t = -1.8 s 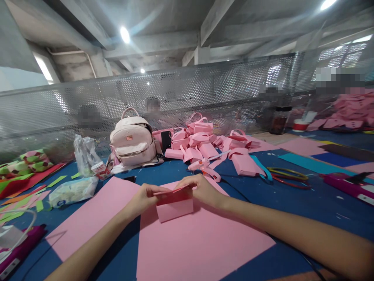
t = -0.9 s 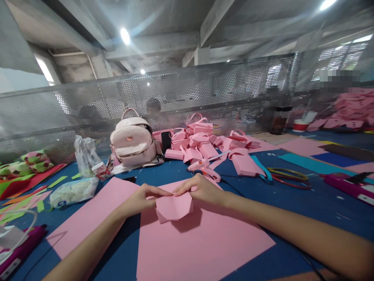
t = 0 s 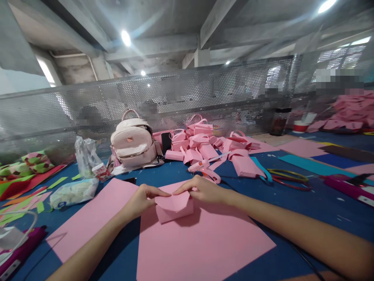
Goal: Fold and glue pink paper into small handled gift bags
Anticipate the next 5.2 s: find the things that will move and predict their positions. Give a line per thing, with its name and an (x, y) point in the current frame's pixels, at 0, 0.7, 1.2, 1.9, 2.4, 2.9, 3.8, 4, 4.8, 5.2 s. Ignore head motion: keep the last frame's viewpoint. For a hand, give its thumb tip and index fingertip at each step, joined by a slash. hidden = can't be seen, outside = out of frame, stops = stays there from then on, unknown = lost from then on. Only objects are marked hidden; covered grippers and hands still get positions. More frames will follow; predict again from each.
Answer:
small pink folded paper bag with flap: (174, 207) (173, 209) (171, 200) (179, 204) (181, 207) (169, 203) (173, 186) (173, 185) (170, 189) (170, 189)
left hand: (161, 201)/(171, 196) (164, 202)/(169, 197) (165, 188)/(160, 196) (186, 226)/(176, 200) (161, 197)/(170, 202) (155, 188)/(167, 190) (165, 191)/(156, 167) (163, 192)/(160, 171) (164, 191)/(165, 189) (165, 191)/(165, 193)
right hand: (192, 194)/(173, 197) (176, 204)/(172, 205) (181, 180)/(188, 195) (179, 189)/(189, 195) (178, 191)/(173, 181) (177, 194)/(185, 190) (184, 181)/(183, 165) (185, 181)/(180, 175) (180, 188)/(177, 184) (179, 186)/(178, 187)

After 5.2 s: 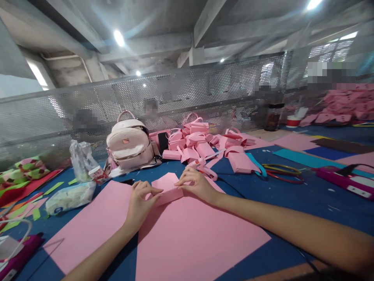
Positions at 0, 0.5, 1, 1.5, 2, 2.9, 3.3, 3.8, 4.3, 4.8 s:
left hand: (162, 190)/(162, 192) (161, 191)/(163, 194) (163, 191)/(164, 196) (169, 191)/(169, 196) (160, 191)/(162, 197) (161, 189)/(163, 193) (158, 187)/(160, 193) (156, 187)/(156, 193) (165, 192)/(162, 199) (166, 192)/(167, 199)
right hand: (176, 186)/(175, 186) (177, 184)/(176, 188) (173, 191)/(173, 192) (170, 191)/(172, 194) (174, 187)/(176, 192) (174, 186)/(176, 190) (178, 184)/(175, 185) (180, 183)/(175, 186) (171, 192)/(172, 195) (175, 188)/(176, 192)

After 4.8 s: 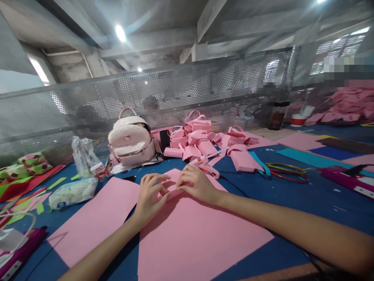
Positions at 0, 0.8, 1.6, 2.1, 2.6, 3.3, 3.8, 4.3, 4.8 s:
small pink folded paper bag with flap: (172, 184) (171, 185) (170, 184) (170, 186) (170, 184) (171, 187) (170, 198) (168, 197) (173, 199)
left hand: (168, 189)/(169, 196) (161, 187)/(160, 194) (155, 179)/(156, 176) (160, 183)/(160, 180) (160, 184)/(160, 178) (164, 194)/(146, 160) (173, 217)/(156, 166) (174, 212)/(155, 168) (173, 207)/(167, 174)
right hand: (177, 186)/(178, 189) (182, 179)/(184, 183) (185, 178)/(182, 175) (182, 181)/(179, 173) (180, 187)/(179, 179) (183, 177)/(175, 176) (180, 183)/(173, 183) (178, 189)/(171, 178) (179, 206)/(168, 177)

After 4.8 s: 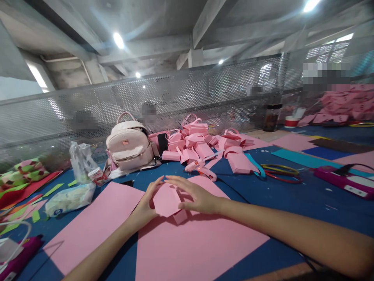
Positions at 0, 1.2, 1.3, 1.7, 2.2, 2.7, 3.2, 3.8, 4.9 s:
small pink folded paper bag with flap: (170, 202) (173, 216) (173, 216) (175, 216) (172, 209) (171, 206) (170, 201) (170, 201) (171, 197)
left hand: (170, 211)/(165, 178) (165, 195)/(165, 196) (165, 195)/(165, 197) (166, 199)/(167, 199) (165, 201)/(159, 206) (160, 194)/(160, 197) (156, 195)/(163, 194) (165, 202)/(172, 192) (169, 209)/(170, 187)
right hand: (176, 209)/(165, 181) (175, 195)/(188, 194) (175, 196)/(188, 194) (177, 197)/(184, 195) (188, 198)/(183, 200) (180, 190)/(178, 191) (180, 187)/(177, 191) (176, 199)/(171, 191) (178, 205)/(167, 186)

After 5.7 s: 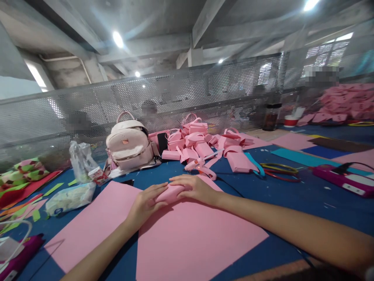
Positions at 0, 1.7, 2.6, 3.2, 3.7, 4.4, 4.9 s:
small pink folded paper bag with flap: (171, 194) (173, 205) (174, 206) (169, 198) (176, 200) (181, 210) (181, 201)
left hand: (167, 202)/(169, 187) (160, 188)/(163, 200) (162, 190)/(167, 197) (156, 184)/(157, 198) (164, 194)/(164, 182) (166, 191)/(173, 202) (164, 192)/(164, 211)
right hand: (176, 196)/(169, 185) (173, 187)/(177, 191) (164, 188)/(165, 189) (181, 171)/(182, 173) (173, 179)/(175, 179) (174, 186)/(176, 187) (170, 175)/(172, 179)

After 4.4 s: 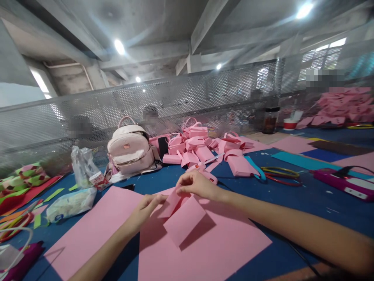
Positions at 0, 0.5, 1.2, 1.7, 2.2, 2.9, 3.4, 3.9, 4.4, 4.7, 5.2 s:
small pink folded paper bag with flap: (182, 215) (182, 207) (175, 194) (175, 199) (174, 201) (175, 201) (174, 200) (175, 205) (175, 212) (171, 205) (169, 203)
left hand: (166, 196)/(173, 208) (165, 198)/(165, 217) (165, 202)/(166, 182) (159, 203)/(168, 182) (156, 208)/(175, 190) (170, 216)/(177, 202) (172, 219)/(175, 190) (174, 218)/(177, 191) (180, 239)/(166, 181) (177, 225)/(158, 177) (174, 218)/(159, 178)
right hand: (175, 191)/(177, 192) (170, 180)/(173, 184) (173, 174)/(173, 180) (181, 178)/(179, 189) (181, 218)/(169, 189) (182, 191)/(172, 187) (180, 191)/(172, 182) (180, 186)/(172, 183) (176, 192)/(174, 194) (177, 197)/(169, 185) (176, 202)/(165, 193)

